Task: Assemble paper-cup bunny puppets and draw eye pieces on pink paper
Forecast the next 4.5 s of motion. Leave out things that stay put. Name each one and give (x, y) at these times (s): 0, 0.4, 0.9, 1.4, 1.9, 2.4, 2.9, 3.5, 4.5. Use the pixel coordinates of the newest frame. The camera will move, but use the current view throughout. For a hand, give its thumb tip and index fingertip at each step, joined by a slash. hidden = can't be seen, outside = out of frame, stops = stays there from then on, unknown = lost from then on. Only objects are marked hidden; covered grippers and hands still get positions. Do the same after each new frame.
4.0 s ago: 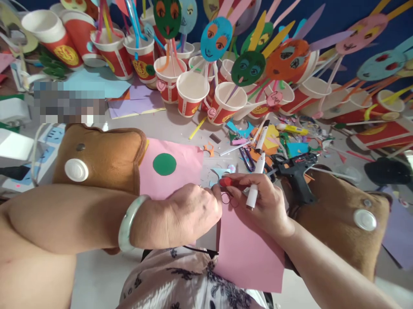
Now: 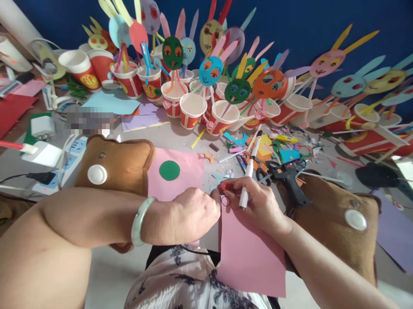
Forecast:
white marker pen: (247, 182) (247, 183) (248, 182) (247, 183) (294, 184) (306, 188) (303, 187) (295, 185) (251, 179)
small red cap: (223, 186) (224, 186) (223, 186) (224, 186) (251, 179) (259, 183) (256, 182) (252, 182) (225, 182)
right hand: (229, 191)/(232, 189) (229, 191)/(230, 188) (229, 190)/(230, 188) (228, 190)/(230, 189) (248, 187)/(270, 188) (256, 189)/(282, 190) (252, 189)/(276, 190) (249, 187)/(271, 188) (227, 187)/(234, 182)

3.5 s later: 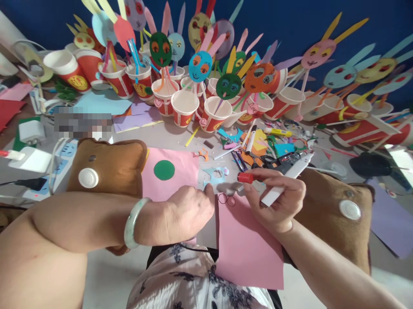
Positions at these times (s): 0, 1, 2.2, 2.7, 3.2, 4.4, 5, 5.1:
white marker pen: (288, 179) (245, 174) (264, 176) (249, 178) (266, 174) (248, 124) (267, 132) (285, 132)
small red cap: (245, 178) (220, 179) (236, 180) (234, 188) (240, 175) (217, 186) stops
bright blue paper scrap: (230, 135) (230, 135) (230, 135) (230, 135) (230, 135) (230, 135) (251, 134) (261, 127)
pink paper sheet with drawn circles: (249, 241) (249, 241) (249, 241) (249, 241) (253, 251) (247, 244) stops
left hand: (196, 234)/(212, 193) (197, 232)/(210, 192) (195, 203)/(210, 189) (204, 196)/(208, 201) (216, 260)/(221, 241) (220, 244)/(211, 237) (217, 238)/(209, 237) (220, 245)/(210, 238)
right hand: (243, 183)/(264, 183) (222, 184)/(228, 178) (236, 185)/(247, 183) (232, 190)/(236, 189) (240, 180)/(248, 177) (238, 139)/(236, 129) (251, 133)/(258, 129) (260, 133)/(276, 131)

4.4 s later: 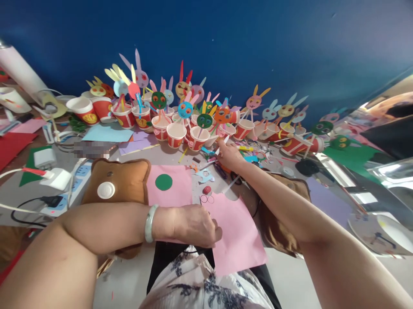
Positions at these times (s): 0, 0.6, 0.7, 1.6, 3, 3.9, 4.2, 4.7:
white marker pen: (223, 144) (235, 149) (245, 148) (243, 189) (230, 157) (221, 166) (222, 167) (216, 181)
bright blue paper scrap: (208, 151) (224, 151) (230, 146) (228, 200) (227, 238) stops
left hand: (214, 234)/(207, 231) (212, 230)/(206, 231) (215, 235)/(207, 231) (218, 216)/(216, 214) (211, 223)/(209, 223) (209, 225)/(207, 226) (212, 226)/(207, 226) (212, 227)/(205, 230)
right hand: (217, 155)/(215, 148) (225, 150)/(229, 147) (230, 150)/(240, 148) (227, 197)/(237, 195) (220, 168)/(221, 166) (213, 178)/(213, 175) (220, 176)/(218, 174) (207, 194)/(208, 189)

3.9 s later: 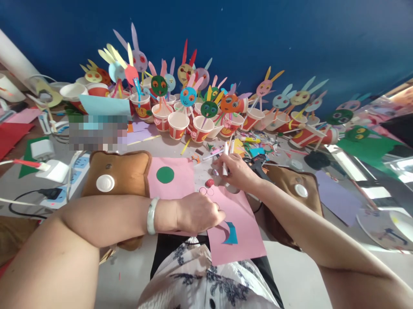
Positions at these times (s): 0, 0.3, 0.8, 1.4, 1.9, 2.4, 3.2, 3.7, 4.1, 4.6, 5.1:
white marker pen: (225, 159) (226, 159) (221, 174) (259, 157) (233, 165) (239, 162) (226, 169) stops
small red cap: (210, 183) (210, 183) (211, 181) (236, 160) (219, 171) (222, 167) (213, 171) stops
bright blue paper scrap: (231, 234) (231, 234) (231, 234) (219, 174) (213, 173) (212, 169) (207, 178) stops
left hand: (212, 219)/(210, 220) (215, 220)/(209, 220) (215, 221)/(208, 224) (206, 176)/(198, 182) (203, 168)/(206, 167) (210, 204)/(208, 194) (215, 206)/(211, 189) (209, 202)/(210, 190) (199, 174)/(200, 176) (197, 208)/(211, 199) (201, 197)/(208, 190)
right hand: (217, 171)/(217, 168) (224, 169)/(222, 167) (211, 188)/(212, 183) (238, 161)/(251, 162) (221, 176)/(225, 173) (221, 171)/(228, 167) (215, 177)/(218, 174) stops

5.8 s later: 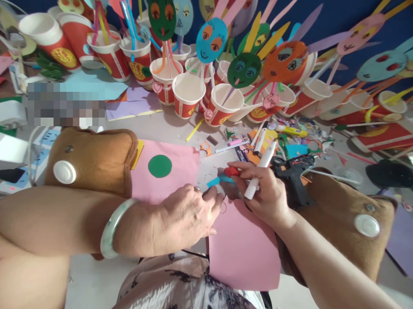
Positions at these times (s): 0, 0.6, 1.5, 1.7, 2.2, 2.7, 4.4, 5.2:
white marker pen: (260, 171) (264, 175) (239, 175) (239, 174) (240, 176) (239, 175) (273, 188) (252, 187)
small red cap: (231, 172) (231, 173) (215, 176) (215, 175) (215, 177) (214, 177) hidden hidden
left hand: (212, 228)/(217, 200) (208, 222)/(215, 192) (195, 208)/(210, 196) (197, 209)/(213, 196) (196, 208)/(213, 195) (194, 206)/(207, 194) unknown
right hand: (234, 180)/(241, 178) (232, 180)/(241, 178) (218, 183)/(222, 176) (219, 180)/(222, 175) (219, 181)/(224, 177) (218, 181)/(223, 176) (256, 180)/(246, 173) (236, 184)/(236, 185)

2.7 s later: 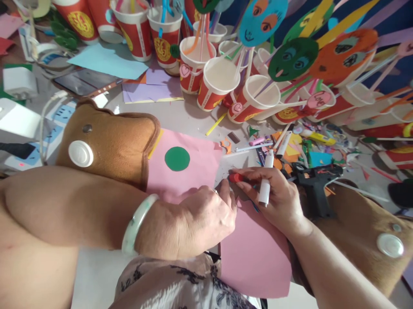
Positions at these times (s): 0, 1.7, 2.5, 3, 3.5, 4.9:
white marker pen: (267, 179) (308, 198) (278, 193) (277, 198) (278, 200) (277, 216)
right hand: (239, 182)/(247, 177) (289, 186)/(276, 177) (260, 188)/(260, 188) (257, 193)/(256, 193) (255, 194)/(254, 194) (256, 202)/(256, 209)

